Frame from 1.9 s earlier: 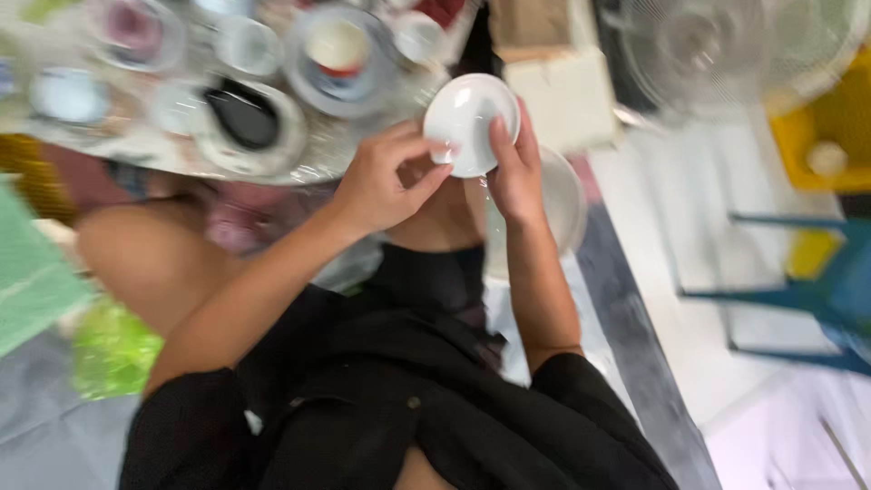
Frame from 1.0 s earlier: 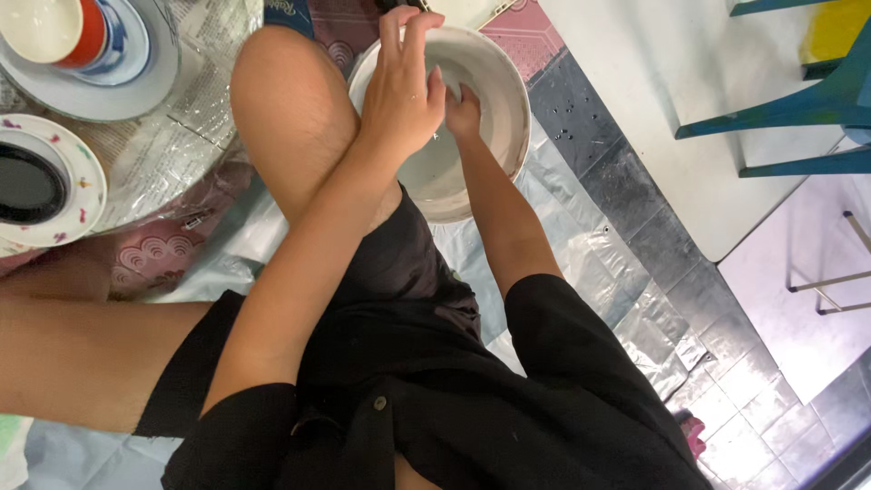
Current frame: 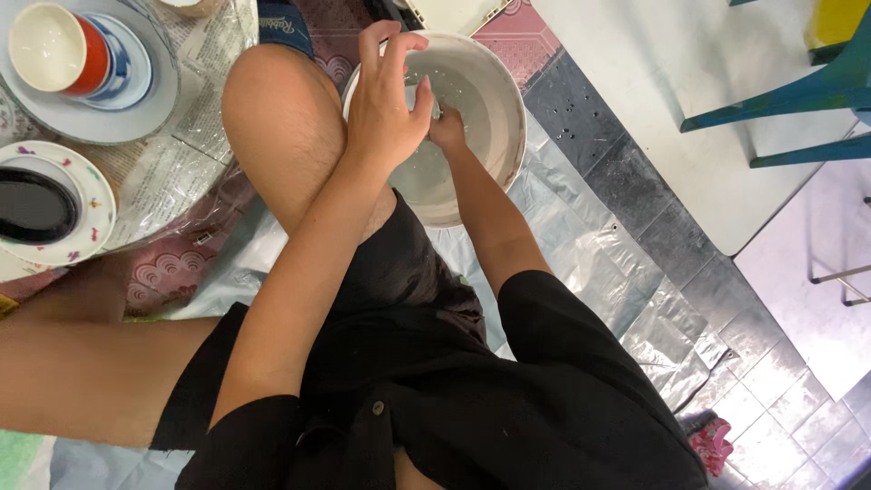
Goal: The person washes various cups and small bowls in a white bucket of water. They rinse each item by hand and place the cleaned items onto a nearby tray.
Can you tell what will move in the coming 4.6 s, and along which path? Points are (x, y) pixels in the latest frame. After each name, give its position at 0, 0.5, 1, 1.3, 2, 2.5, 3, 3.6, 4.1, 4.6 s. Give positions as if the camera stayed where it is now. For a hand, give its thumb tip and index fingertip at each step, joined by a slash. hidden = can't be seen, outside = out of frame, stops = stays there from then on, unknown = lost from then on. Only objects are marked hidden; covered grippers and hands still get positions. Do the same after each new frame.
small white saucer: (423, 105) (409, 92) (416, 100) (423, 115) (407, 87) (427, 94) (423, 100) (411, 106) (421, 119) (424, 98)
left hand: (423, 88)/(420, 49) (407, 82)/(418, 47) (406, 82)/(417, 48) (411, 81)/(418, 44) (398, 88)/(416, 45) (424, 83)/(427, 43) (428, 83)/(423, 37) (425, 84)/(412, 25) stops
right hand: (418, 117)/(432, 111) (415, 90)/(406, 89) (421, 83)/(412, 87) (421, 97)/(421, 105) (419, 84)/(407, 79) (426, 93)/(442, 87) (433, 94)/(436, 100) (413, 103)/(409, 101) (419, 131)/(429, 127) (411, 107)/(407, 99)

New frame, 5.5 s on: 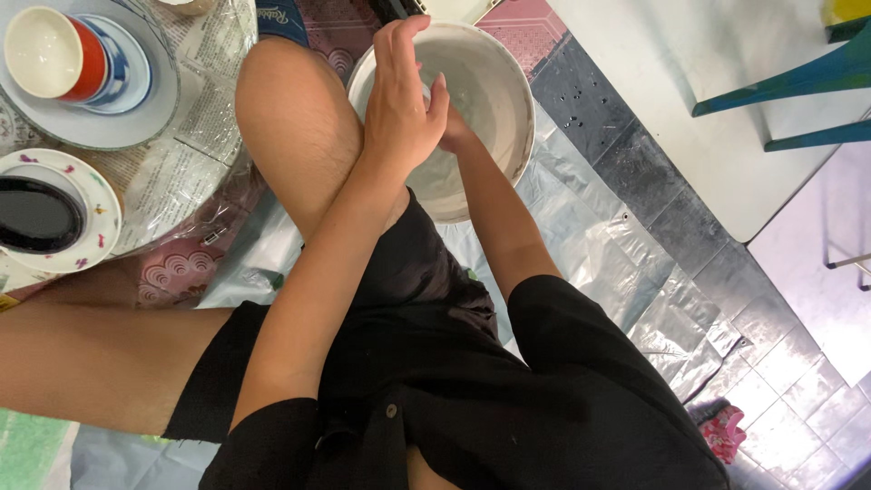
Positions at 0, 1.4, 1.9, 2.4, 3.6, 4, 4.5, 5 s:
small white saucer: (425, 101) (422, 96) (419, 83) (419, 90) (455, 109) (455, 107) (466, 104) (456, 92)
left hand: (439, 78)/(424, 19) (433, 83)/(423, 32) (425, 83)/(421, 32) (426, 81)/(417, 31) (444, 97)/(423, 78) (442, 96)/(432, 83) (454, 92)/(442, 88) (414, 122)/(413, 91)
right hand: (418, 95)/(406, 89) (420, 106)/(423, 101) (426, 85)/(413, 74) (420, 94)/(421, 91) (468, 97)/(460, 96) (469, 115)/(470, 89) (483, 103)/(479, 87) (473, 107)/(463, 81)

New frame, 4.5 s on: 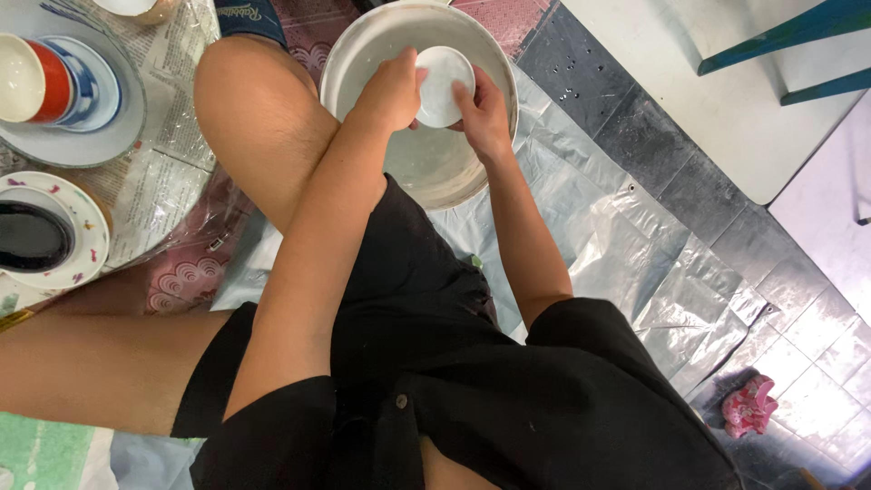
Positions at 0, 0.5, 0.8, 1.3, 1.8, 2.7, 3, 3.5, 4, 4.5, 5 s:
small white saucer: (440, 86) (429, 76) (408, 78) (405, 85) (429, 76) (430, 71) (417, 60) (407, 98) (426, 74) (436, 70) (434, 79)
left hand: (426, 74)/(414, 72) (392, 110)/(389, 79) (387, 110)/(384, 83) (390, 100)/(367, 70) (427, 85)/(400, 56) (409, 106)/(394, 60) (394, 112)/(386, 75) (395, 105)/(376, 70) (415, 66)/(399, 48) (416, 107)/(407, 50) (407, 104)/(398, 16)
right hand: (456, 83)/(452, 67) (448, 89)/(434, 63) (412, 81)/(416, 65) (418, 76)/(418, 68) (447, 72)/(442, 57) (444, 74)/(438, 47) (438, 64)/(425, 44) (421, 91)/(414, 82) (445, 60)/(438, 48) (455, 76)/(446, 48) (450, 62)/(451, 39)

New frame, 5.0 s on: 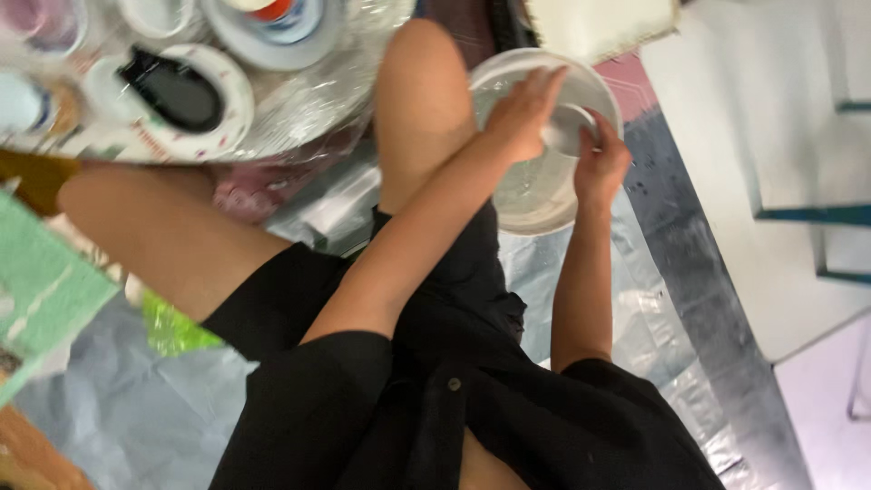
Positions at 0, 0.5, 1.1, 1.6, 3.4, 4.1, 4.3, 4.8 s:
small white saucer: (569, 129) (547, 133) outside outside outside hidden hidden hidden
small brown and white ceramic vase: hidden hidden hidden hidden outside (555, 134) (533, 149) (498, 148)
left hand: (530, 139)/(563, 64) (520, 168)/(536, 101) (163, 204)/(181, 201) outside outside (226, 224)/(180, 202) (274, 216)/(240, 189) (309, 213)/(289, 178)
right hand: (587, 121)/(598, 102) (570, 130)/(580, 108) outside outside outside (599, 129)/(563, 95) (536, 146)/(528, 138) (477, 155)/(507, 148)

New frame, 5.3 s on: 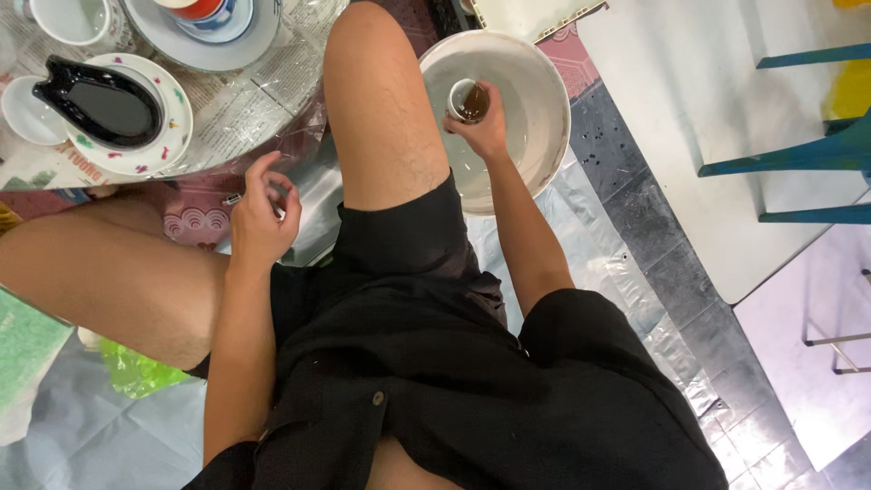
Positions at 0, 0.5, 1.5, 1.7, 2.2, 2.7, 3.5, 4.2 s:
small brown and white ceramic vase: (470, 101) (488, 118) (449, 125) (455, 117) (479, 109) (504, 99) (455, 124) (491, 104)
right hand: (448, 121)/(479, 86) (499, 121)/(508, 96) (434, 128)/(462, 113) (439, 139)/(464, 102) (470, 121)/(499, 92) (542, 98)/(498, 92) (436, 141)/(459, 107) (478, 114)/(510, 82)

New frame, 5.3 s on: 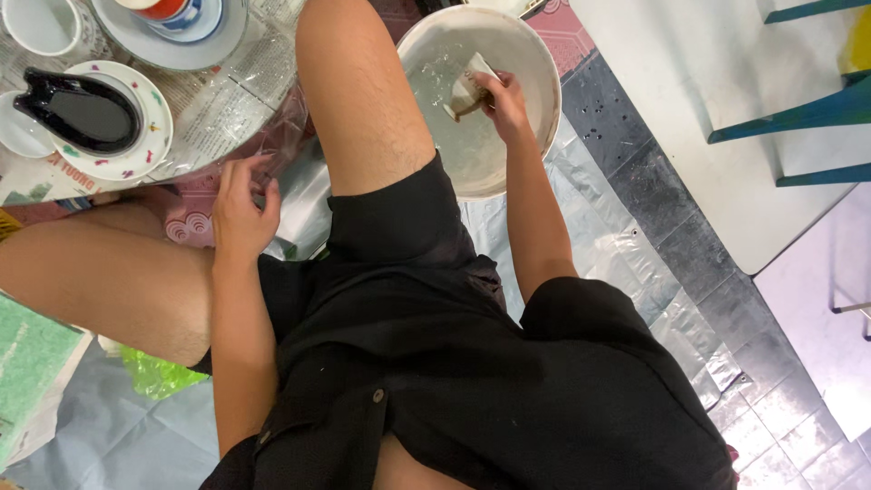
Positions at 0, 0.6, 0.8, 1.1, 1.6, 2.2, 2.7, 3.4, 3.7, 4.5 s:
small brown and white ceramic vase: (471, 87) (457, 95) (455, 94) (454, 95) (448, 109) (458, 137) (454, 133) hidden hidden hidden
left hand: (272, 185)/(264, 159) (275, 186)/(263, 156) (274, 188)/(263, 158) (273, 188)/(261, 156) (277, 189)/(266, 160) (278, 191)/(268, 162) (276, 190)/(265, 162) (268, 195)/(255, 169) (266, 200)/(253, 175) (256, 205)/(242, 179)
right hand: (481, 69)/(482, 71) (437, 105)/(440, 102) (438, 112)/(443, 112) (435, 111)/(443, 102) (447, 135)/(466, 119) (454, 149)/(478, 113) (448, 121)/(464, 123) (392, 128)/(401, 123) (382, 129)/(390, 121) (395, 121)/(398, 107)

